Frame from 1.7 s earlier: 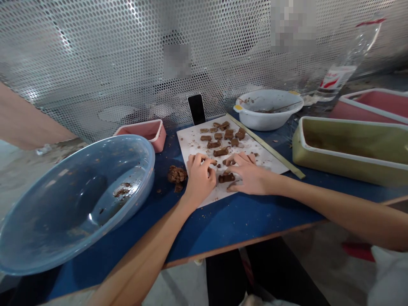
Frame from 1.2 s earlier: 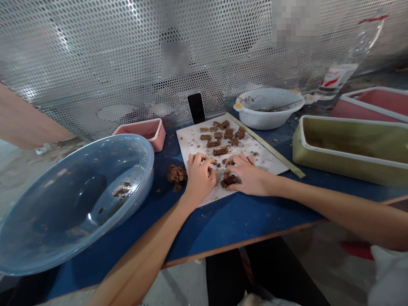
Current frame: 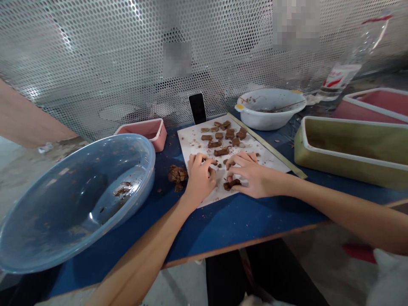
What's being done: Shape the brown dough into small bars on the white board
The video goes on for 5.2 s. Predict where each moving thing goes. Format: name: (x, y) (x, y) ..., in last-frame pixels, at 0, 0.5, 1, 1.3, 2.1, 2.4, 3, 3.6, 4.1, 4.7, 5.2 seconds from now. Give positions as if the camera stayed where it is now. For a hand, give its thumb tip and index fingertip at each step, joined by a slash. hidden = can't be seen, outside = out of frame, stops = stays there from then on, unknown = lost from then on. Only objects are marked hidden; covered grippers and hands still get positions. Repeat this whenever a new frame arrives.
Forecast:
left hand: (209, 169)/(216, 166) (208, 169)/(216, 166) (209, 169)/(216, 167) (209, 169)/(216, 167) (209, 169)/(216, 167) (212, 170)/(218, 169) (222, 177)/(223, 185) (223, 177)/(222, 184) (224, 178)/(225, 182) (224, 174)/(222, 179) (225, 175)/(221, 182)
right hand: (233, 186)/(232, 183) (232, 186)/(229, 183) (232, 186)/(231, 183) (233, 186)/(230, 184) (233, 186)/(232, 183) (233, 184)/(234, 182) (230, 178)/(233, 179) (230, 179)/(232, 177) (238, 183)/(227, 180) stops

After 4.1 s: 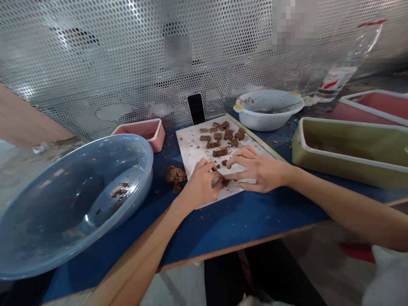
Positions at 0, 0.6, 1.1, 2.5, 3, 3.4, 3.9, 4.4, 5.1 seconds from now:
brown dough bar: (225, 181) (226, 181) (227, 180) (228, 179) (227, 178) (211, 171) (210, 176) (214, 176) (214, 175)
left hand: (222, 179)/(224, 182) (223, 175)/(221, 180) (224, 176)/(220, 183) (210, 168)/(215, 168) (207, 166)/(213, 165) (192, 161)/(199, 155) (192, 161)/(199, 155) (204, 165)/(210, 163) (214, 180)/(209, 182)
right hand: (237, 184)/(226, 181) (239, 184)/(228, 182) (239, 182)/(234, 183) (230, 179)/(229, 176) (229, 175)/(230, 176) (217, 168)/(217, 169) (219, 172)/(216, 174) (222, 174)/(217, 165) (217, 176)/(217, 174)

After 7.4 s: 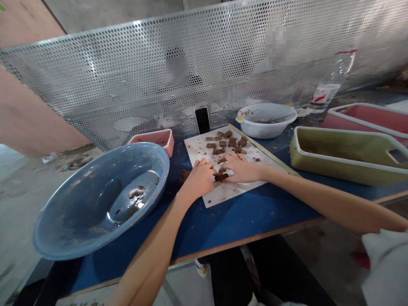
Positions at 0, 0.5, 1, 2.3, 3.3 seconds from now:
brown dough bar: (221, 177) (221, 177) (221, 176) (208, 157) (208, 159)
left hand: (221, 182)/(217, 178) (221, 181)/(218, 180) (210, 166)/(213, 162) (188, 158)/(191, 148) (197, 163)/(201, 159)
right hand: (222, 182)/(221, 178) (222, 182)/(222, 178) (222, 180)/(222, 176) (207, 162)/(210, 158) (222, 158)/(224, 157)

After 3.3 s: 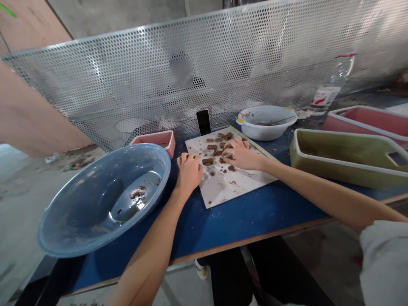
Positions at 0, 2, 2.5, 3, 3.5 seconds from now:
small brown dough lump: (231, 168) (231, 168) (231, 168) (230, 164) (226, 159)
right hand: (223, 159)/(224, 159) (239, 149)/(235, 145) (235, 159)/(229, 152) (232, 170)/(229, 168) (232, 162)/(229, 164)

